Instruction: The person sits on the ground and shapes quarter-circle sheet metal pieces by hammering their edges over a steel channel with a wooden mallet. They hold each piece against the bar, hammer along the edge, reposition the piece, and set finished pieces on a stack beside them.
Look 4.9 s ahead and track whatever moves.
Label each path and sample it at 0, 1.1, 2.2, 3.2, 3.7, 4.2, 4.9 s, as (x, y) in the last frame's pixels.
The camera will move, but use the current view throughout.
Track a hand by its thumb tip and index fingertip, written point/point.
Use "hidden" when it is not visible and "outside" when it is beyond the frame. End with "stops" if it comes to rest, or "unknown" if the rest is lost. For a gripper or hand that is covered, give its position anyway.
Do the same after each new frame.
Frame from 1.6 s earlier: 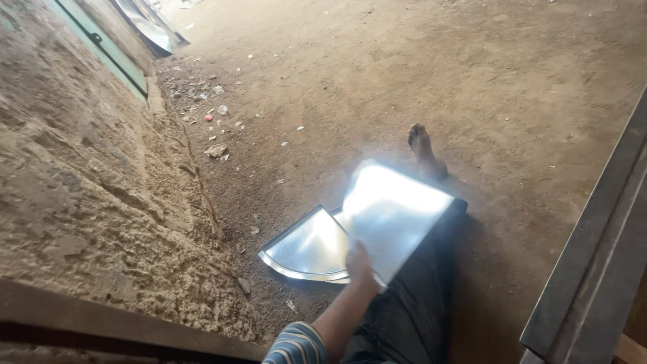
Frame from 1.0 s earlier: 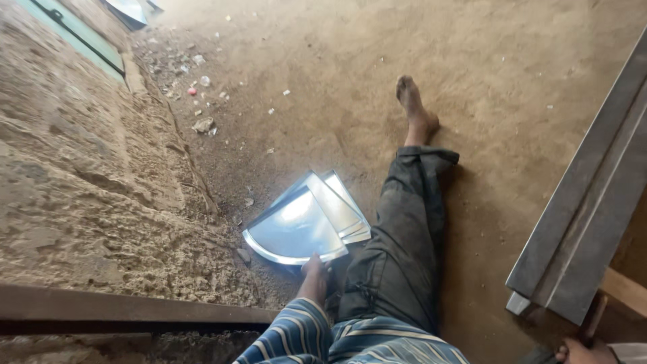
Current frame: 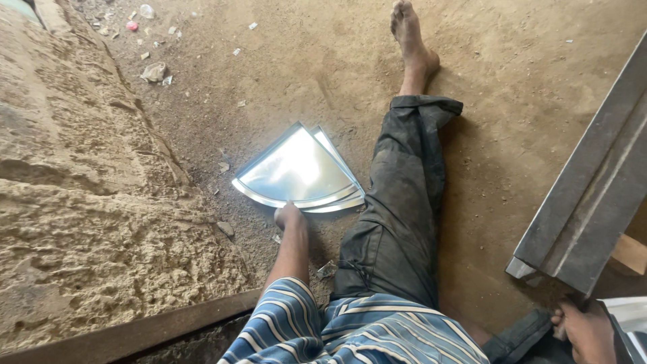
quarter-circle sheet metal piece: (293, 172) (315, 175) (324, 179) stops
quarter-circle sheet metal piece: hidden outside outside (603, 219) outside outside outside
wooden mallet with light block head: (625, 255) (625, 255) (625, 255) (626, 259) outside outside outside
left hand: (287, 195)/(286, 197) (301, 184)/(281, 184) (522, 296)/(524, 278) (539, 232)/(506, 159) (622, 264)/(630, 230) (632, 267)/(640, 234) outside
right hand: (554, 284)/(554, 291) (642, 320)/outside outside (582, 313)/(589, 319) outside outside outside

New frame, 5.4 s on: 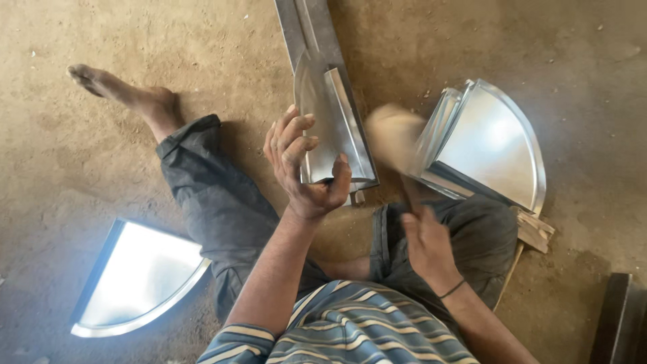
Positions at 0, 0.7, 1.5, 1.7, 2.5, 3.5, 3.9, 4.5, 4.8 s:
quarter-circle sheet metal piece: (332, 123) (328, 121) (336, 132) (339, 128) (343, 118) (352, 118) (357, 124) (368, 120) (369, 122)
wooden mallet with light block head: (397, 144) (385, 159) (416, 110) (374, 120) (385, 36) (396, 104) (374, 99) (385, 158) (385, 168)
left hand: (337, 155)/(312, 141) (335, 154)/(310, 137) (343, 161)/(319, 148) (346, 161)/(323, 148) (358, 155)/(338, 140) (362, 156)/(343, 138) (367, 154)/(352, 137) (372, 157)/(359, 140) (375, 158)/(361, 140)
right hand: (417, 214)/(417, 217) (414, 230)/(416, 239) (411, 199)/(407, 201) (401, 192)/(402, 199) (385, 129)/(389, 141) (402, 177)/(405, 177) (398, 173)/(400, 182) (412, 227)/(422, 236) (414, 238)/(422, 244)

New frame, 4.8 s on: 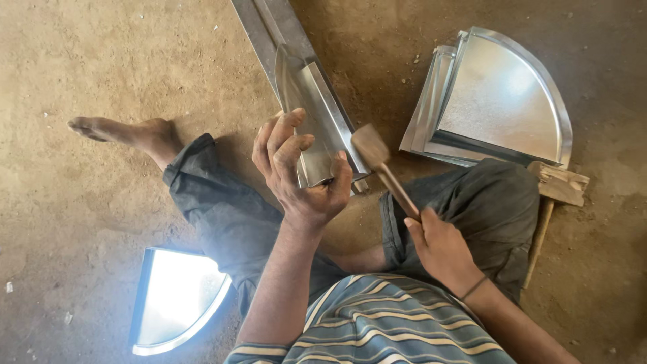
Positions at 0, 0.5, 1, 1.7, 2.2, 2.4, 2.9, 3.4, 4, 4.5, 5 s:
quarter-circle sheet metal piece: (316, 116) (314, 144) (281, 139) (291, 120) (273, 106) (280, 109) (280, 94) (282, 96) (290, 86) (278, 85) (280, 86)
wooden mallet with light block head: (372, 152) (425, 139) (401, 146) (371, 143) (347, 134) (343, 85) (314, 37) (417, 6) (378, 70) (480, 113) (386, 137)
left hand: (336, 152)/(308, 139) (297, 191)/(238, 147) (285, 159)/(282, 151) (318, 170)/(302, 157) (319, 160)/(307, 163) (313, 161)/(308, 153) (321, 155)/(298, 131) (325, 152)/(303, 126) (329, 148)/(305, 124) (319, 140)/(292, 119) (320, 139)/(290, 120)
right hand: (414, 220)/(426, 225) (440, 214)/(439, 213) (431, 222)/(438, 230) (407, 216)/(419, 226) (385, 203)/(390, 204) (388, 172)/(389, 183) (349, 119)/(360, 132) (397, 138)/(394, 147) (403, 175)/(404, 187) (433, 199)/(431, 200) (419, 220)/(424, 227)

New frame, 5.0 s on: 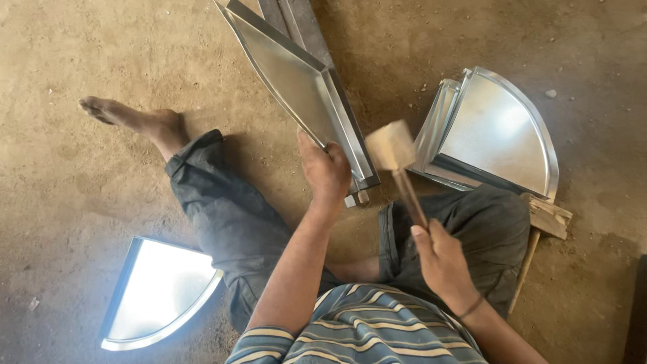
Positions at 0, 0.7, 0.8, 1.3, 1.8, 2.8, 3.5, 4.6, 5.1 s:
quarter-circle sheet metal piece: (298, 91) (305, 92) (307, 98) (314, 107) (307, 107) (308, 84) (312, 86) (321, 104) (322, 105)
wooden mallet with light block head: (392, 152) (395, 125) (412, 133) (363, 84) (353, 76) (380, 132) (396, 162) (423, 207) (423, 207)
left hand: (329, 146)/(303, 124) (332, 153)/(309, 126) (335, 157)/(309, 130) (345, 171)/(317, 142) (343, 174)/(318, 144) (339, 150)/(311, 122) (335, 145)/(308, 121) (333, 148)/(309, 122) (335, 151)/(309, 122)
right hand: (417, 234)/(420, 242) (412, 220)/(415, 231) (411, 211)/(412, 218) (386, 171)/(393, 183) (379, 151)/(386, 161) (403, 208)/(412, 218) (414, 235)/(414, 251) unknown

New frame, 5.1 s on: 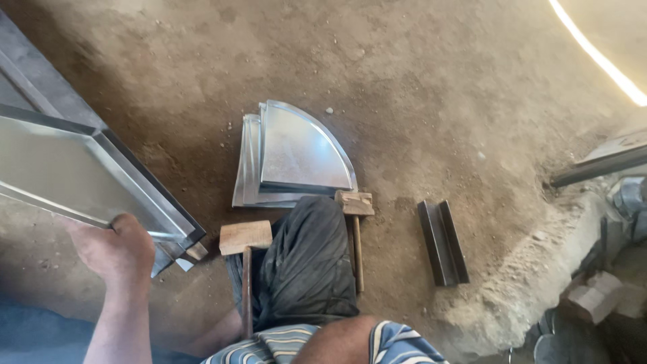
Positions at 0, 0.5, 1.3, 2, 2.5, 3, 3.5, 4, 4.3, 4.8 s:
quarter-circle sheet metal piece: (76, 177) (74, 183) (82, 235) (106, 229) (118, 227) (113, 216) (112, 207) stops
wooden mallet with light block head: (246, 242) (246, 242) (232, 207) (182, 156) (229, 130) (223, 147) (212, 176) (288, 158) (286, 170) (240, 217)
left hand: (117, 223)/(64, 202) (110, 224)/(72, 211) (12, 260)/(13, 259) (53, 245)/(35, 253) (57, 240)/(39, 248) (52, 233)/(32, 236) (51, 218)/(24, 220) (47, 216)/(25, 219) (52, 215)/(33, 220) (52, 224)/(35, 227)

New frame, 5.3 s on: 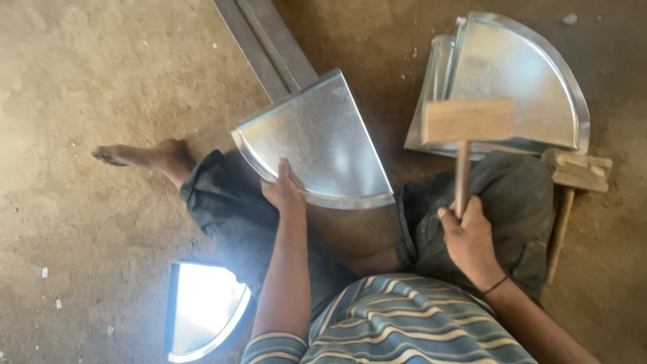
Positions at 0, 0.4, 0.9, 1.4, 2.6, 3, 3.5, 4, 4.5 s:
quarter-circle sheet metal piece: (315, 145) (323, 151) (307, 134) (302, 130) (323, 166) (326, 169) (323, 168) (316, 159) (307, 157)
wooden mallet with light block head: (467, 125) (424, 138) (442, 139) (434, 130) (398, 110) (404, 78) (374, 91) (452, 93) (407, 163)
left hand: (279, 153)/(270, 153) (291, 161)/(283, 156) (274, 179)/(277, 181) (276, 172)/(272, 175) (291, 208)/(284, 208) (292, 212)/(287, 211) (290, 209)/(284, 209) (286, 200)/(282, 198) (280, 200)/(275, 197)
right hand: (439, 212)/(452, 213) (424, 216)/(431, 217) (449, 218)/(455, 218) (444, 209)/(450, 208) (412, 183)/(425, 181) (405, 156)/(413, 155) (397, 159)/(407, 153) (435, 187)/(449, 188) (437, 233)/(453, 229)

